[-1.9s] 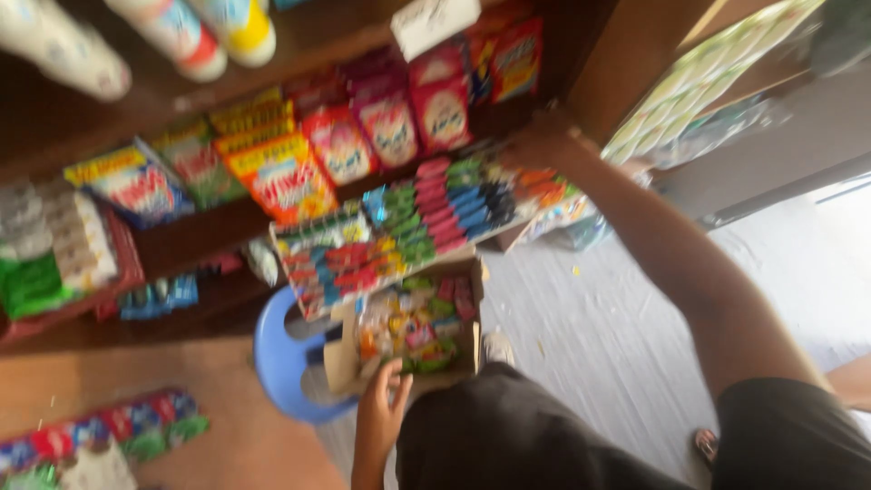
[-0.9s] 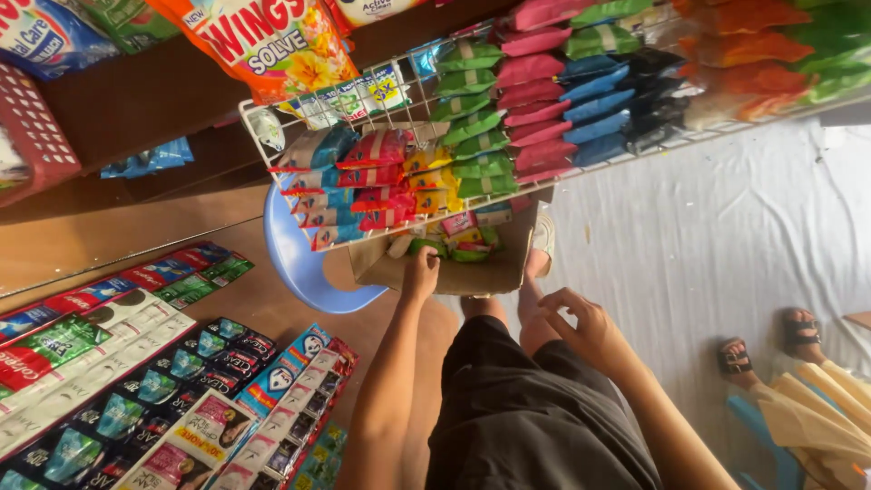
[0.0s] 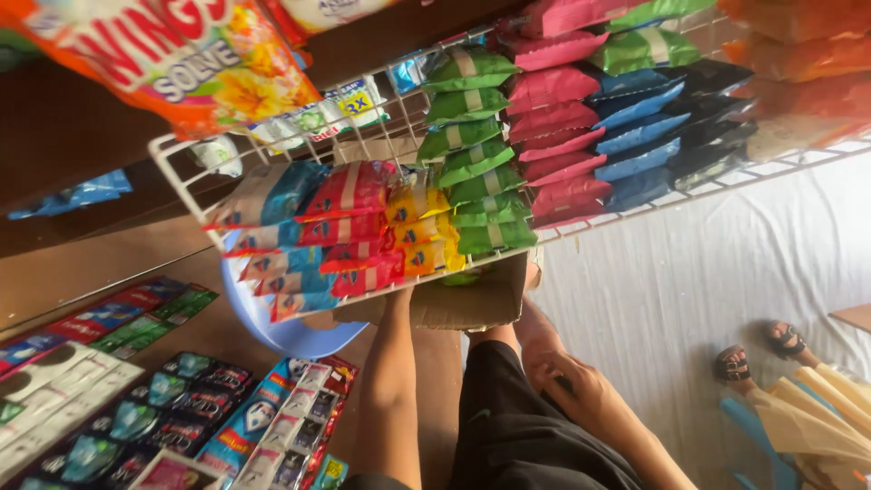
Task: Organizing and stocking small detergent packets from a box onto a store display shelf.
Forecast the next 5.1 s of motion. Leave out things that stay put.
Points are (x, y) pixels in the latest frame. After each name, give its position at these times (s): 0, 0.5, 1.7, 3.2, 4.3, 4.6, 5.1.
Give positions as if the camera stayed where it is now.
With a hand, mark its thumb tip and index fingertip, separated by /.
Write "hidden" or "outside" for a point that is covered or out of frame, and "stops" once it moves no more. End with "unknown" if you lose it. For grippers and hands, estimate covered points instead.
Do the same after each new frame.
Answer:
beige detergent packet: hidden (544, 369) hidden outside hidden hidden (739, 159)
left hand: (424, 260)/(413, 248) (533, 377)/(533, 361) (816, 133)/(806, 128) outside/(858, 166) (789, 191)/(793, 140) (841, 163)/outside outside
right hand: (543, 380)/(538, 364) (590, 385)/(585, 336) (832, 426)/(815, 379) outside outside outside outside

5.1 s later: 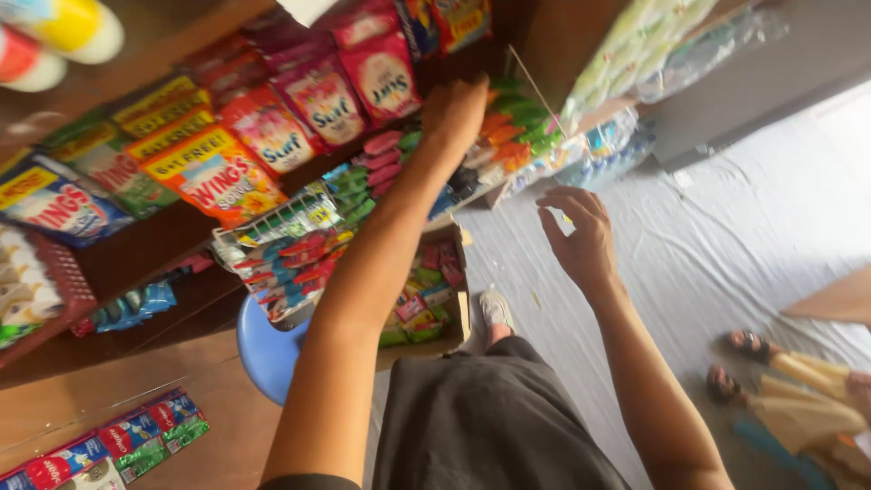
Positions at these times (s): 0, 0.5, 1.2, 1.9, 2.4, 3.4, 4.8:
beige detergent packet: hidden hidden hidden hidden hidden (450, 327) (469, 139)
left hand: (478, 95)/(479, 95) (494, 110)/(481, 101) (416, 316)/(412, 306) (398, 333)/(389, 315) (390, 340)/(376, 319) (433, 323)/(434, 325) (482, 148)/(472, 130)
right hand: (543, 214)/(542, 203) (505, 277)/(505, 269) (470, 328)/(464, 312) (464, 352)/(458, 324) (471, 357)/(469, 327) (479, 320)/(466, 315) (545, 292)/(540, 284)

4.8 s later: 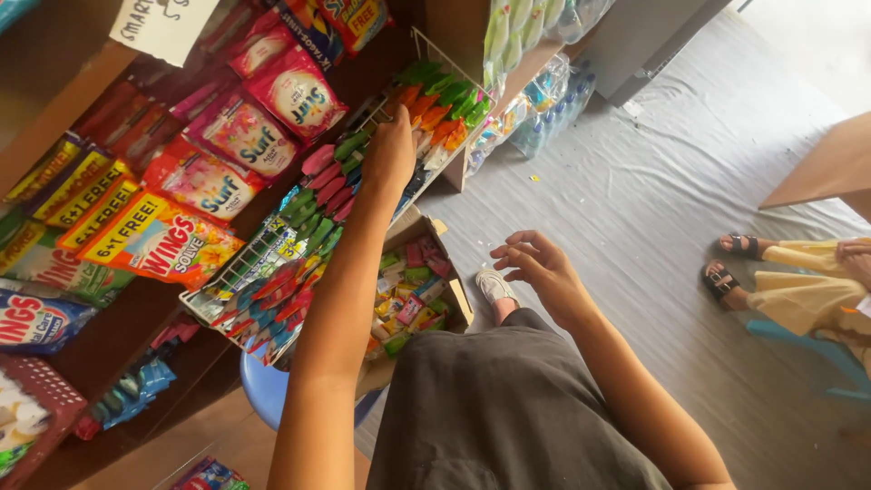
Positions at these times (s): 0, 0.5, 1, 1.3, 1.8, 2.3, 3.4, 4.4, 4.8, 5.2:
beige detergent packet: hidden hidden hidden hidden hidden hidden (426, 299) (369, 95) (394, 115) (397, 120)
left hand: (418, 130)/(403, 115) (413, 138)/(411, 137) (374, 307)/(378, 322) (359, 367)/(351, 364) (387, 340)/(378, 341) (375, 304)/(366, 302) (429, 334)/(428, 314) (371, 98)/(364, 83) (397, 116)/(392, 106) (398, 121)/(389, 107)
right hand: (514, 251)/(508, 244) (496, 267)/(491, 263) (454, 298)/(446, 309) (440, 313)/(434, 315) (442, 346)/(436, 331) (437, 344)/(432, 328) (436, 303)/(422, 304) (493, 247)/(484, 229) (504, 250)/(494, 234) (494, 257)/(483, 243)

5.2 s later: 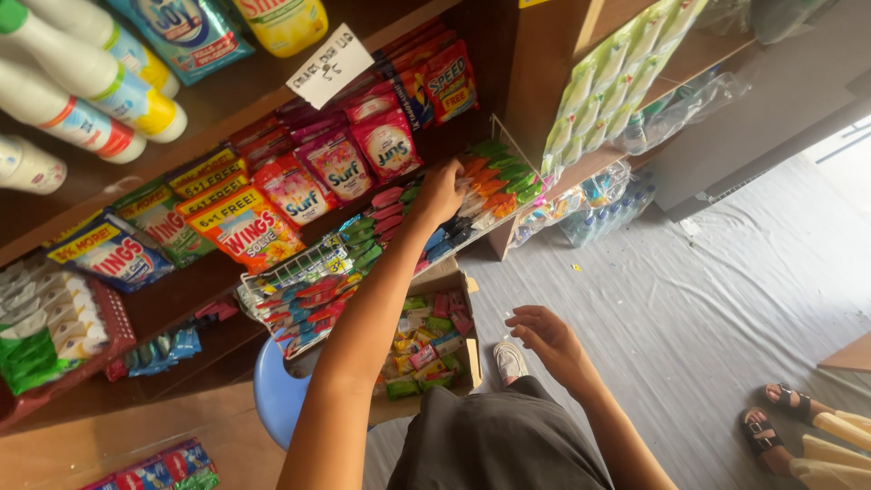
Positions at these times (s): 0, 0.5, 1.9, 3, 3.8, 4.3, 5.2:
beige detergent packet: hidden hidden hidden (421, 372) (491, 266) (461, 178) (446, 181)
left hand: (463, 186)/(459, 173) (462, 193)/(453, 167) (386, 368)/(389, 367) (426, 378)/(424, 369) (455, 261)/(445, 240) (433, 187)/(439, 186) (435, 180)/(440, 175)
right hand: (519, 328)/(512, 313) (495, 347)/(490, 335) (420, 381)/(417, 372) (444, 380)/(444, 364) (490, 289)/(494, 257) (455, 190)/(449, 166) (463, 188)/(457, 184)

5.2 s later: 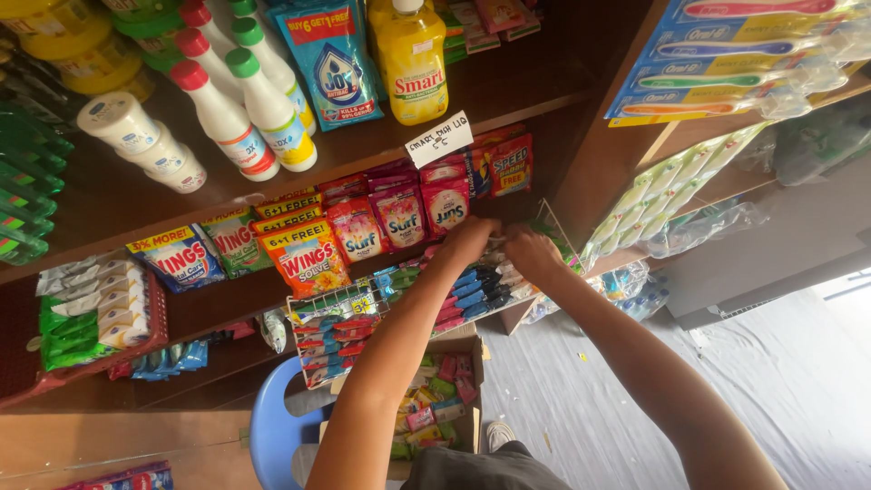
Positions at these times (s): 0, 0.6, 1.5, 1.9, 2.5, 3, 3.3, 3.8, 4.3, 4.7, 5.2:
black detergent packet: hidden hidden hidden hidden hidden hidden hidden hidden (440, 408) (500, 394) (539, 303)
left hand: (491, 239)/(496, 235) (489, 242)/(495, 234) (491, 257)/(500, 232) (485, 249)/(494, 225) (399, 436)/(403, 443) (409, 384)/(400, 377) (397, 368)/(389, 365) (392, 368)/(385, 368) (437, 416)/(436, 409) (490, 416)/(492, 408) (477, 255)/(475, 242)
right hand: (517, 251)/(511, 246) (522, 238)/(513, 229) (523, 245)/(524, 240) (530, 250)/(521, 236) (483, 446)/(480, 439) (449, 421)/(443, 410) (449, 424)/(444, 415) (456, 436)/(449, 427) (479, 417)/(476, 410) (509, 388)/(501, 373) (543, 317)/(552, 291)

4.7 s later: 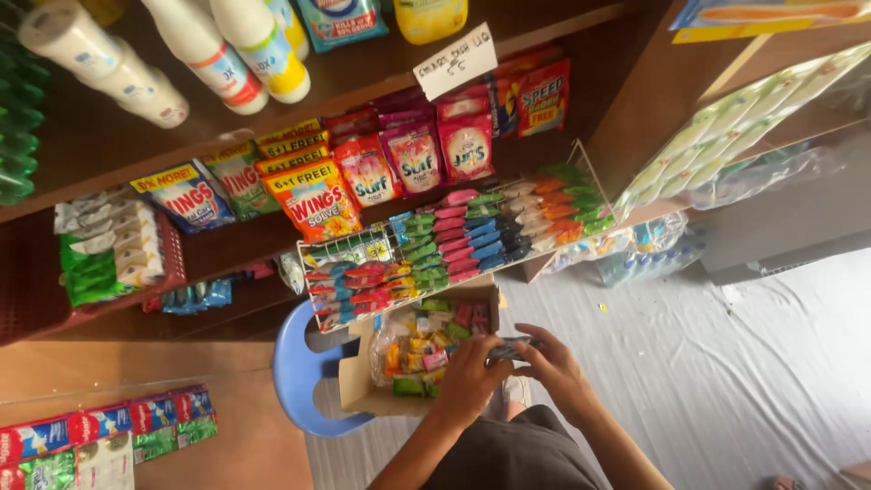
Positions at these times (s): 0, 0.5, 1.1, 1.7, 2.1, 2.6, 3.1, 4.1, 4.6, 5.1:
black detergent packet: (513, 350) (563, 258) (498, 172) (495, 188) (485, 197) (483, 200) (487, 200) (496, 199) stops
green detergent packet: hidden hidden hidden hidden hidden hidden hidden (439, 370) (448, 381) (457, 376)
left hand: (500, 373)/(503, 366) (495, 198)/(494, 183) (479, 196)/(475, 193) (480, 210)/(472, 196) (476, 208)/(470, 198) (476, 212)/(470, 181) (428, 280)/(414, 253) (441, 387)/(435, 375) (436, 382)/(432, 380) (453, 384)/(443, 372)
right hand: (522, 345)/(515, 329) (567, 271)/(579, 242) (501, 176)/(498, 156) (505, 196)/(498, 177) (512, 200)/(494, 191) (505, 203)/(504, 202) (499, 226)/(495, 219) (485, 387)/(477, 373) (489, 393)/(483, 385) (500, 399)/(493, 387)

